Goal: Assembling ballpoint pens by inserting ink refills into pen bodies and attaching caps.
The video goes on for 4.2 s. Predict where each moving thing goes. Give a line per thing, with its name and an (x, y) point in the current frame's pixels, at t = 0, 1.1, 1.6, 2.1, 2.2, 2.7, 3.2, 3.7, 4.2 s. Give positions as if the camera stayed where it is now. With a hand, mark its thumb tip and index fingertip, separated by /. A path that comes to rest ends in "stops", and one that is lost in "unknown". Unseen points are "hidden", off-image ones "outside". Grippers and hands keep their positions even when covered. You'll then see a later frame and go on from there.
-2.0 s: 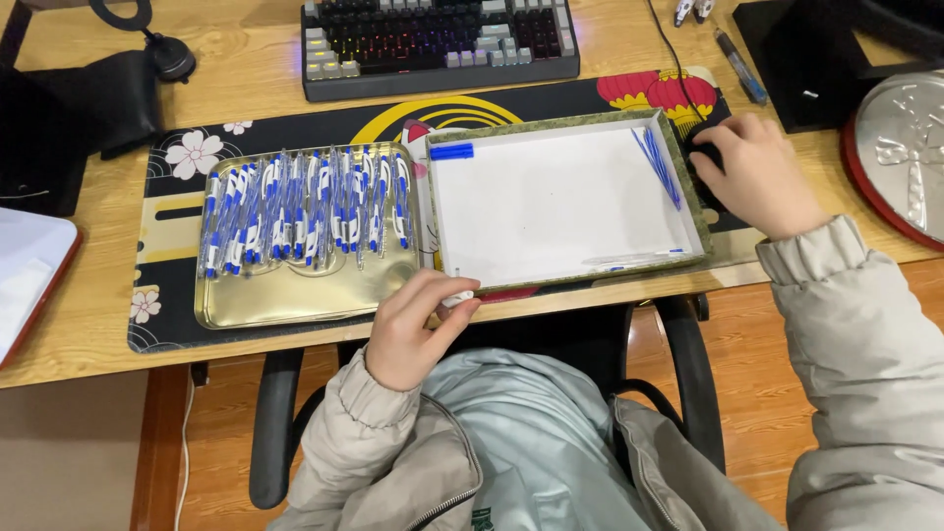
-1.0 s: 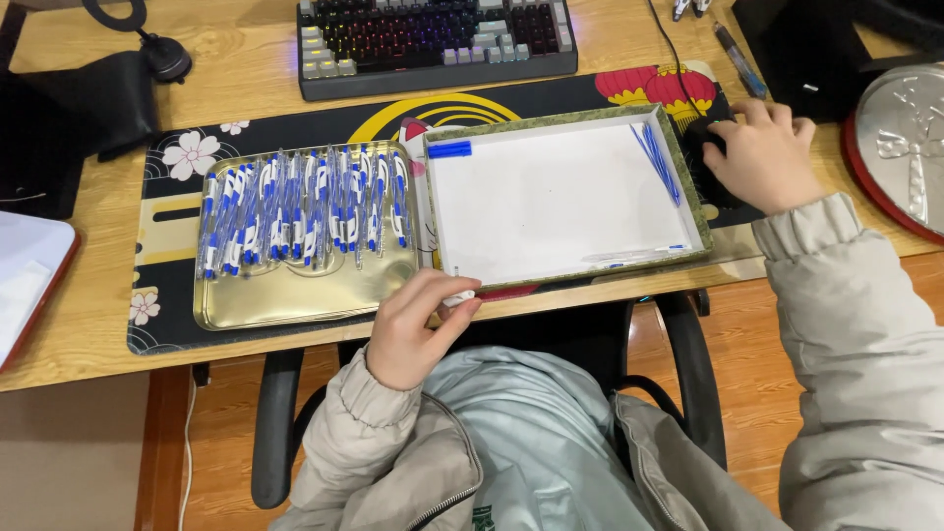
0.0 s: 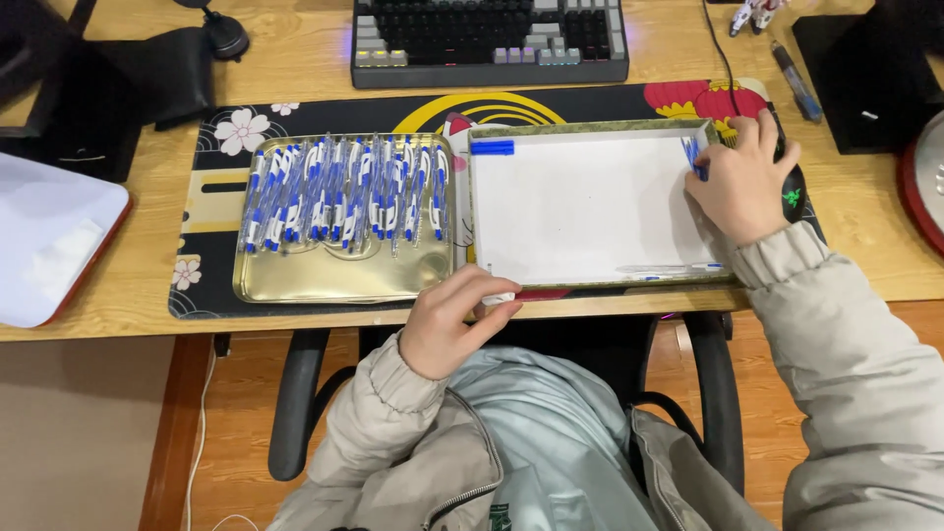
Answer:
clear pen body with white clip: (496, 298) (495, 299) (496, 296) (496, 294) (500, 293) (516, 315) (511, 312) (505, 306) (495, 298)
blue ink refill: (693, 159) (667, 162) (572, 280) (541, 286) (529, 288) hidden hidden hidden hidden
left hand: (513, 306)/(517, 293) (515, 305)/(522, 291) (517, 296)/(521, 290) (515, 294)/(519, 284) (516, 293)/(519, 279) (536, 317)/(531, 310) (530, 316)/(527, 307) (522, 310)/(525, 299) (516, 298)/(523, 283)
right hand: (692, 174)/(700, 171) (676, 187)/(683, 185) (586, 274)/(578, 276) (559, 284)/(554, 281) (540, 286)/(536, 282) (505, 155)/(511, 156) (505, 151)/(503, 153) (509, 156)/(510, 159) (575, 236)/(557, 222)

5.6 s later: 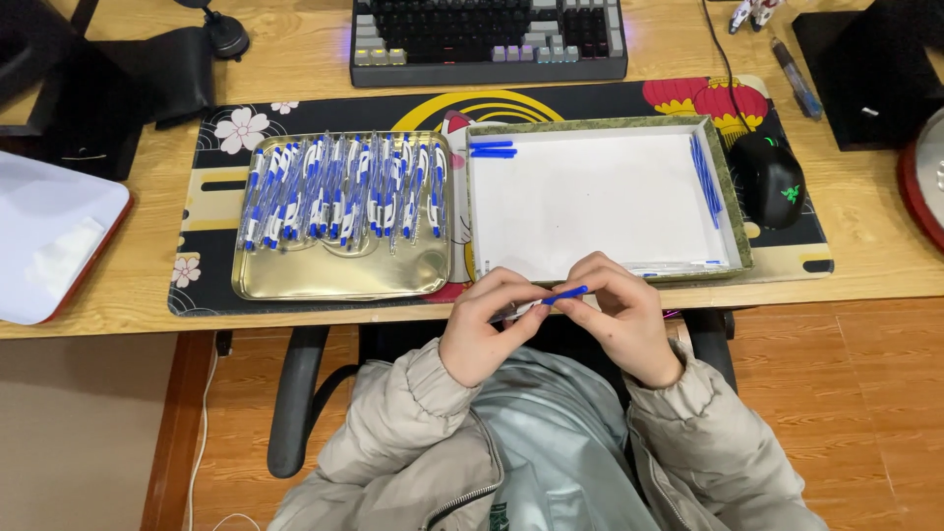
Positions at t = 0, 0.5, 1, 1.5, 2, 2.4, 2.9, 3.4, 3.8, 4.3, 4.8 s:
clear pen body with white clip: (519, 308) (517, 307) (511, 312) (527, 312) (547, 323) (560, 326) (569, 333) (548, 323) (248, 180) (266, 181) (259, 185)
blue pen plunger cap: (565, 295) (557, 297) (544, 303) (550, 309) (569, 327) (582, 333) (597, 346) (578, 328) hidden hidden hidden
left hand: (546, 308)/(549, 296) (541, 307)/(545, 298) (542, 309)/(542, 296) (546, 315)/(550, 301) (530, 312)/(546, 309) (544, 323)/(556, 311) (556, 334)/(569, 313) (541, 322)/(554, 297) (270, 190)/(248, 159) (265, 179)/(268, 161) (268, 170)/(269, 165)
right hand: (556, 300)/(557, 294) (571, 297)/(569, 286) (551, 308)/(546, 306) (559, 305)/(550, 302) (572, 329)/(565, 323) (584, 334)/(563, 323) (564, 320)/(559, 314) (573, 333)/(555, 313) (619, 285)/(599, 271) (641, 277)/(624, 272) (649, 262)/(641, 252)

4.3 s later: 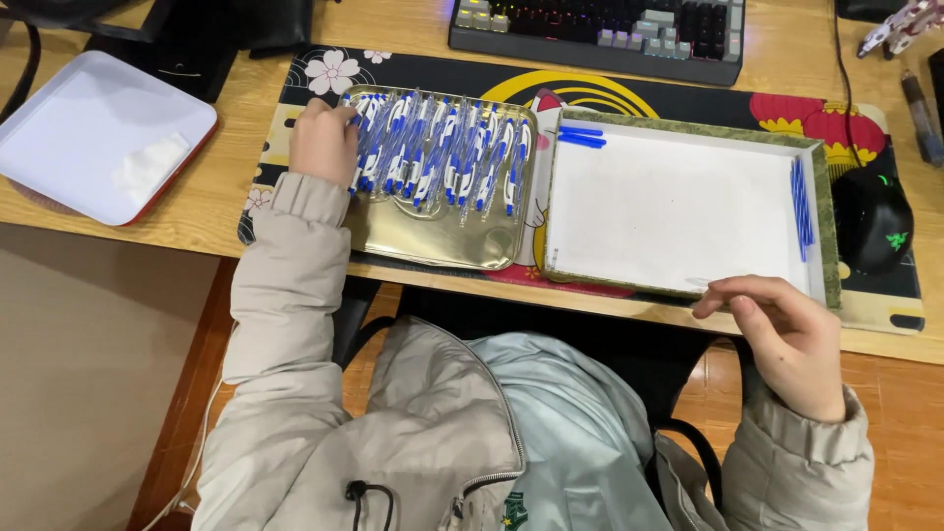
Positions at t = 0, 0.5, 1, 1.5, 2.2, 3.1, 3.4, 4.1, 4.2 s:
clear pen body with white clip: (756, 291) (756, 291) (732, 286) (734, 277) (622, 272) hidden hidden hidden hidden
left hand: (348, 127)/(354, 110) (359, 119)/(359, 114) (450, 162)/(455, 149) (489, 191)/(493, 177) (605, 290)/(618, 257) (453, 185)/(479, 184) (490, 204)/(507, 195) (505, 210)/(522, 185) (510, 218)/(526, 188)
right hand: (735, 298)/(714, 290) (732, 285)/(721, 272) (753, 292)/(739, 280) (750, 295)/(736, 282) (633, 278)/(606, 272) (562, 264)/(557, 256) (564, 267)/(562, 258) (581, 258)/(580, 254) (581, 259)/(578, 255)

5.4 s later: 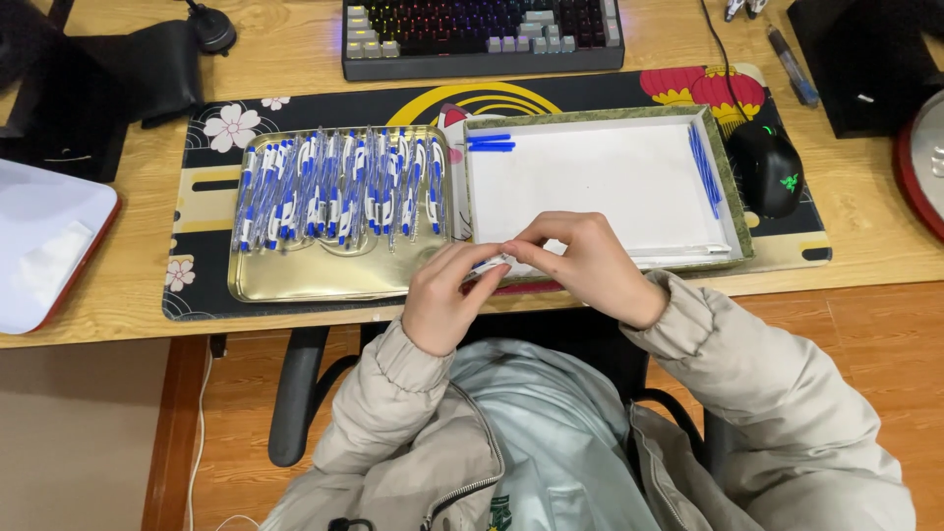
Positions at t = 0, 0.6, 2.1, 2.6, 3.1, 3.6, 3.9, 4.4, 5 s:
clear pen body with white clip: (491, 264) (486, 267) (493, 269) (493, 269) (493, 272) (494, 279) (501, 282) (491, 272) (487, 275)
blue ink refill: hidden hidden (680, 168) (661, 168) (605, 185) (567, 266) (544, 272) hidden hidden
left hand: (502, 267)/(507, 249) (504, 268)/(507, 252) (509, 271)/(510, 258) (509, 272)/(510, 259) (509, 271)/(514, 258) (516, 280)/(517, 273) (523, 284)/(522, 271) (513, 275)/(507, 265) (509, 277)/(504, 266)
right hand: (509, 245)/(506, 256) (643, 169)/(657, 168) (699, 191)/(706, 210) (682, 195)/(696, 202) (629, 207)/(628, 196) (594, 262)/(577, 254) (565, 270)/(554, 263) (499, 167)/(501, 154) (504, 176)/(505, 161)

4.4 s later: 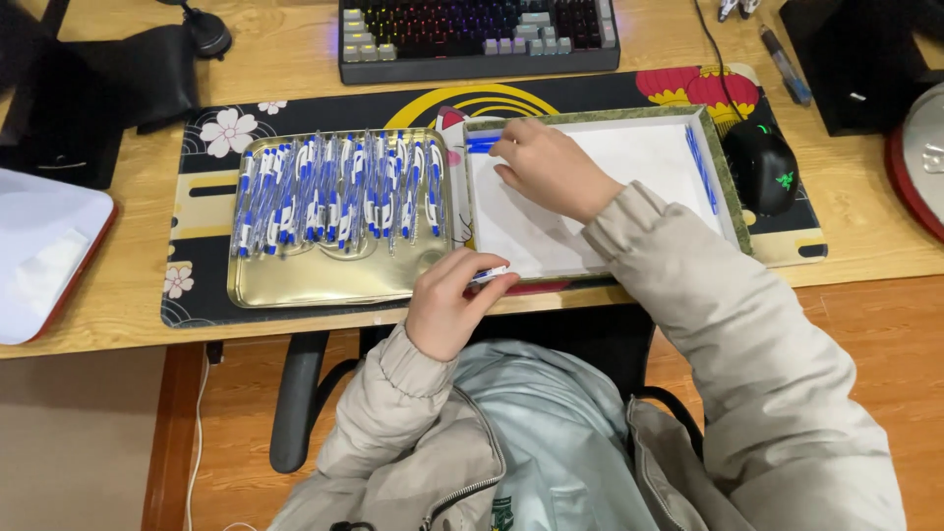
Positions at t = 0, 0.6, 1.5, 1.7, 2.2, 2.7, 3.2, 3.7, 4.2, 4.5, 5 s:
clear pen body with white clip: (491, 273) (487, 276) (490, 286) (500, 297) (508, 306) (512, 308) (512, 311) (517, 309) (518, 309) (497, 290) (464, 304)
blue pen plunger cap: hidden (484, 153) (571, 244) (565, 285) (557, 293) (554, 301) (548, 304) (543, 305) (542, 305) (508, 278) (462, 273)
left hand: (513, 276)/(507, 266) (509, 278)/(504, 267) (512, 281)/(519, 270) (528, 293)/(533, 281) (537, 306)/(539, 293) (538, 311)/(543, 298) (540, 312)/(544, 298) (542, 312)/(545, 297) (543, 312)/(546, 299) (514, 290)/(515, 280) (451, 260)/(472, 299)
right hand: (497, 168)/(498, 156) (502, 177)/(502, 162) (574, 244)/(563, 215) (583, 278)/(582, 261) (575, 294)/(580, 283) (567, 306)/(575, 295) (554, 312)/(563, 305) (554, 312)/(550, 307) (559, 308)/(548, 308) (574, 285)/(560, 284) (573, 286)/(554, 288)

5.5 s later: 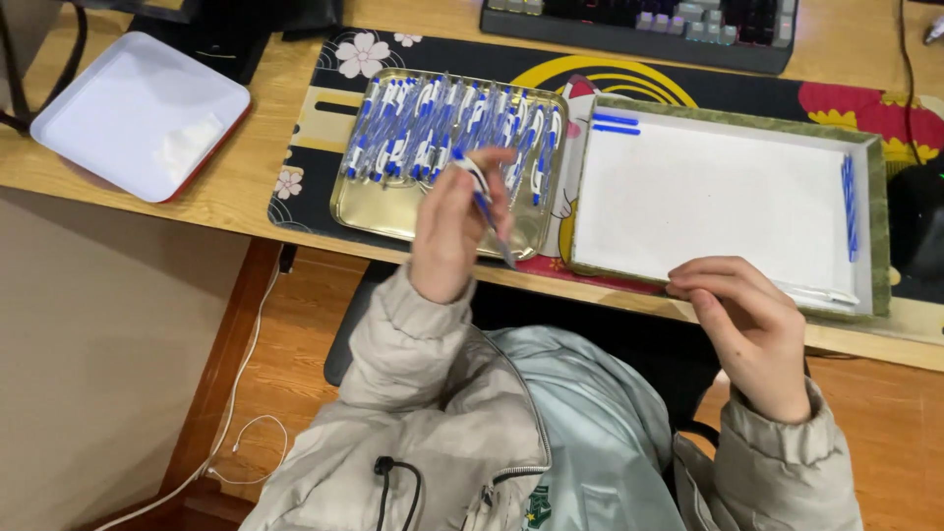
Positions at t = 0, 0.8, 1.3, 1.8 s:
clear pen body with white clip: (484, 207) (335, 93) (348, 125) (366, 120)
blue pen plunger cap: (457, 153) (298, 87) (332, 146) hidden
left hand: (474, 175)/(512, 163) (321, 88)/(308, 77) (351, 126)/(346, 119) (362, 143)/(355, 136)
right hand: (692, 292)/(674, 291) (712, 272)/(693, 270) (731, 263)/(711, 265) (805, 251)/(787, 244)

